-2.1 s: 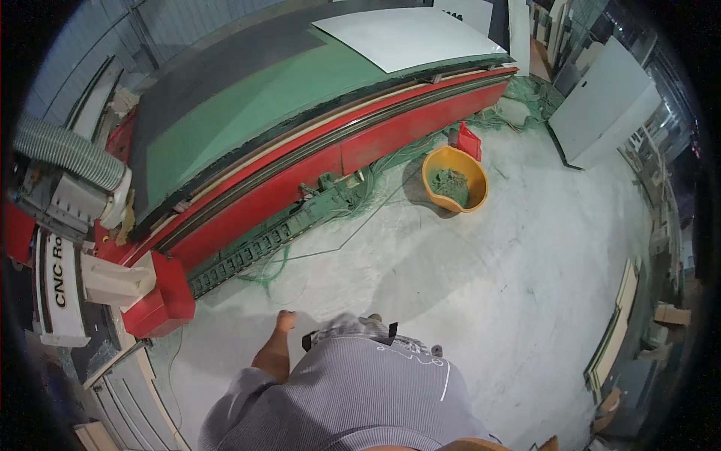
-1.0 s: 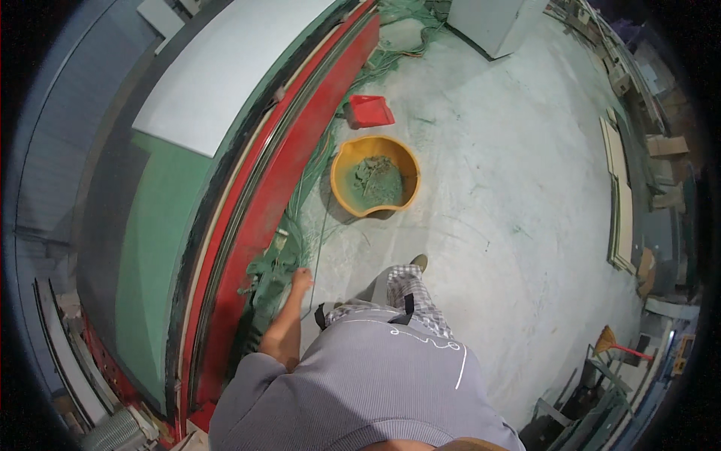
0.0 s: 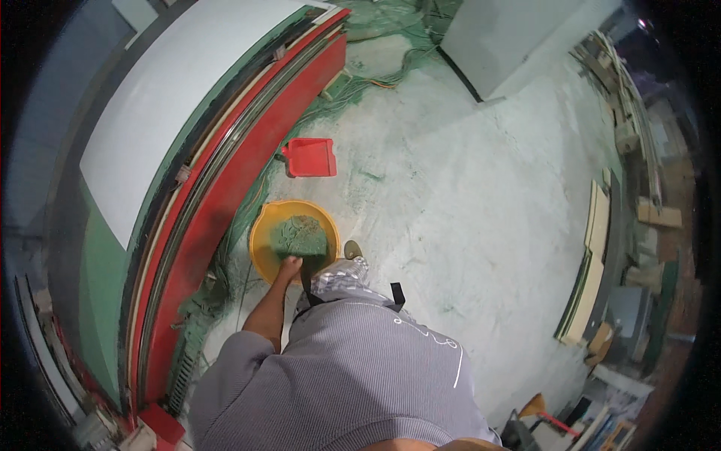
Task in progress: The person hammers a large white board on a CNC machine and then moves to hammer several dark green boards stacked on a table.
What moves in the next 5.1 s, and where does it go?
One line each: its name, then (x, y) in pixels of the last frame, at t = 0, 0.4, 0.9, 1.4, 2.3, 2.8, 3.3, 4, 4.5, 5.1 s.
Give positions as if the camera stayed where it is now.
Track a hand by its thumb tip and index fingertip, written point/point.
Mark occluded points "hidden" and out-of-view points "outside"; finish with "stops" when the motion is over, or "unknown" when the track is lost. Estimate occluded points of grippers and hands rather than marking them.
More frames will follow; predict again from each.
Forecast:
metal mallet with black grip: (423, 315) (446, 248) (432, 150) (349, 30) (312, 14) (315, 16) (295, 5) (261, 8) (260, 9) (221, 2)
left hand: (303, 260)/(300, 261) (313, 202)/(312, 205) (301, 217)/(303, 221) (257, 97)/(232, 99) (202, 92)/(189, 110) (203, 92)/(191, 107) stops
right hand: (429, 325)/(428, 332) (445, 255)/(444, 265) (430, 158)/(438, 166) (344, 36)/(348, 40) (311, 17)/(314, 20) (315, 21)/(319, 22) (294, 9)/(296, 12) (261, 11)/(264, 12) (270, 16)/(274, 16) (227, 9)/(231, 8)

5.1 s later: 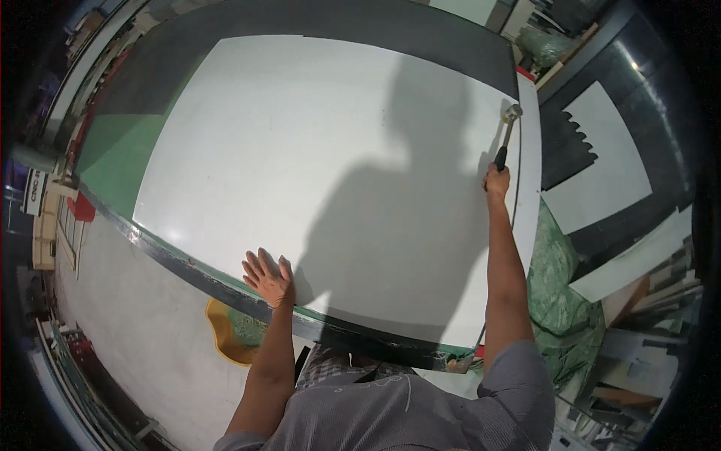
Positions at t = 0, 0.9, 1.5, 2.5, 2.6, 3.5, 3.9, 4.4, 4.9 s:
metal mallet with black grip: (504, 144) (448, 100) (407, 101) (375, 183) (373, 188) (321, 291) (316, 300) (281, 289) (202, 252)
left hand: (282, 259)/(260, 250) (282, 261)/(261, 251) (285, 260)/(264, 249) (285, 257)/(264, 247) (285, 257)/(264, 247) (329, 292)/(333, 285) (330, 299)/(335, 297) (293, 288)/(304, 294) (212, 246)/(220, 249)
right hand: (491, 165)/(493, 170) (440, 122)/(444, 127) (404, 123)/(410, 127) (373, 224)/(382, 216) (372, 228)/(380, 223) (347, 325)/(351, 313) (338, 339)/(343, 319) (301, 336)/(314, 316) (219, 287)/(230, 271)

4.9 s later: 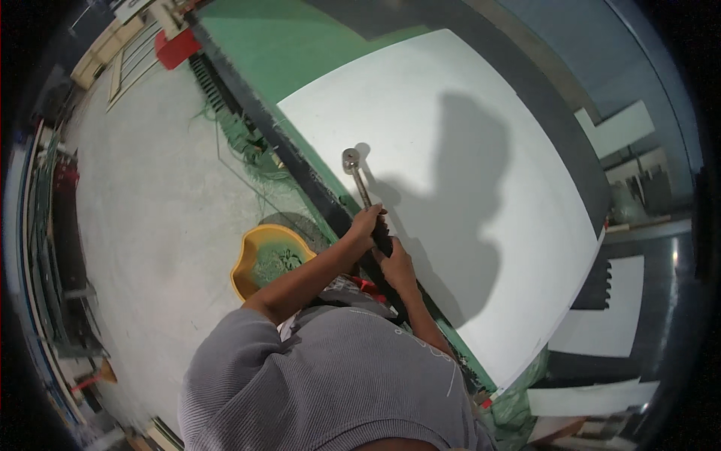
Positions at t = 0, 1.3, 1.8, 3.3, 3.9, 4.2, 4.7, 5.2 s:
metal mallet with black grip: (367, 203) (442, 140) (486, 108) (448, 55) (428, 59) (403, 75) (367, 96) (315, 119)
left hand: (380, 204)/(384, 212) (449, 147)/(447, 155) (493, 117)/(490, 124) (457, 65)/(451, 68) (438, 67)/(427, 70) (413, 82)/(404, 88) (381, 99)/(375, 105) (326, 125)/(325, 130)
right hand: (374, 248)/(388, 239) (432, 181)/(439, 180) (475, 141)/(479, 141) (449, 74)/(452, 76) (432, 86)/(433, 87) (413, 103)/(414, 104) (384, 126)/(387, 124) (333, 155)/(340, 149)

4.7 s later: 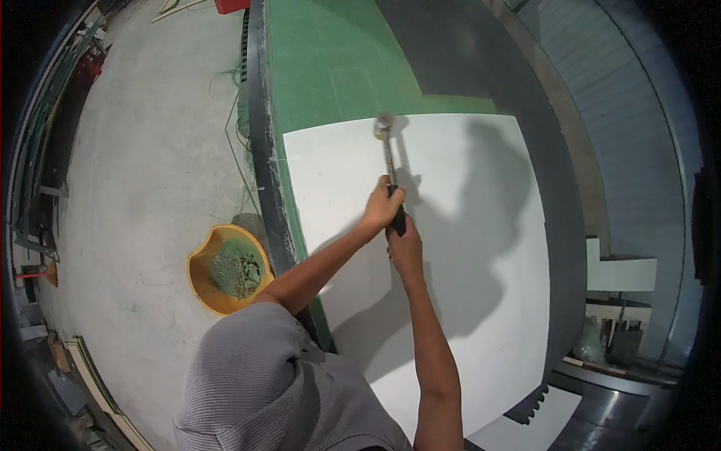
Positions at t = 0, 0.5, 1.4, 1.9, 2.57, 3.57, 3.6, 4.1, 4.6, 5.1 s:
metal mallet with black grip: (391, 175) (318, 180) (335, 308) (357, 397) (370, 446) outside outside outside outside (468, 432)
left hand: (403, 188)/(394, 187) (328, 192)/(325, 195) (341, 325)/(337, 330) (358, 413)/(348, 413) outside/(360, 443) outside outside outside outside/(409, 444) (441, 443)/(436, 433)
right hand: (390, 224)/(396, 218) (320, 232)/(332, 225) (312, 362)/(330, 354) (312, 419)/(331, 416) outside outside/(327, 449) outside/(329, 450) outside (439, 450)/(437, 446) (465, 431)/(459, 426)

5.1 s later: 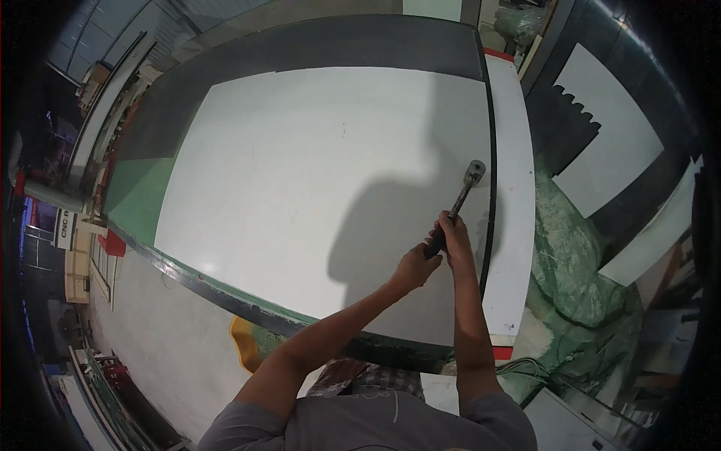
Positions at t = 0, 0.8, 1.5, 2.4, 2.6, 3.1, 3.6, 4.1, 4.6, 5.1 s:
metal mallet with black grip: (456, 207) (447, 117) (301, 107) (191, 135) (176, 164) (163, 225) (161, 258) (201, 274) (222, 308) (290, 321)
left hand: (442, 256)/(430, 255) (444, 147)/(433, 150) (317, 132)/(316, 127) (200, 147)/(205, 154) (187, 180)/(193, 185) (172, 246)/(176, 249) (172, 278)/(177, 283) (198, 314)/(202, 316) (215, 348)/(214, 344) (255, 342)/(257, 329)
right hand: (443, 213)/(442, 218) (452, 165)/(443, 166) (271, 140)/(286, 143) (170, 177)/(183, 183) (165, 216)/(179, 217) (158, 282)/(171, 286) (161, 313)/(177, 314) (191, 337)/(206, 348) (213, 309)/(213, 320) (279, 322)/(270, 329)

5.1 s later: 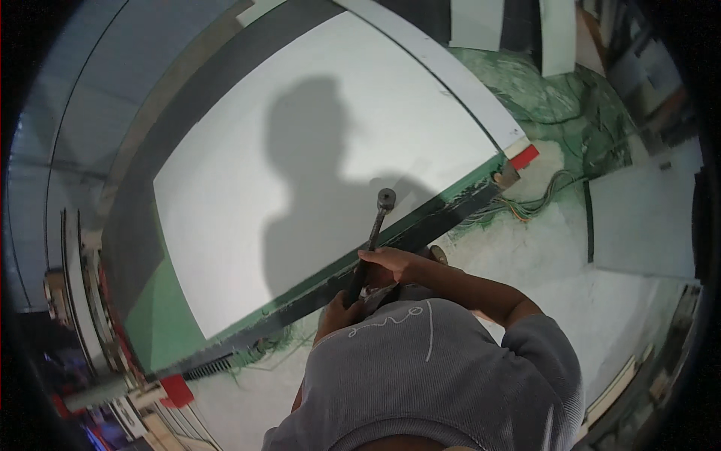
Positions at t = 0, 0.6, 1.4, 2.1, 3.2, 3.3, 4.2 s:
metal mallet with black grip: (368, 250) (415, 110) (365, 84) (239, 174) (177, 271) (178, 278) (227, 328)
left hand: (358, 303)/(349, 296) (412, 160)/(402, 165) (384, 113)/(386, 121) (261, 190)/(267, 196) (195, 272)/(203, 275) (197, 278)/(205, 281) (252, 341)/(256, 339)
right hand: (361, 253)/(360, 271) (406, 131)/(403, 139) (369, 108)/(368, 117) (250, 192)/(255, 192) (185, 282)/(195, 281) (186, 287)/(197, 286) (236, 342)/(247, 338)

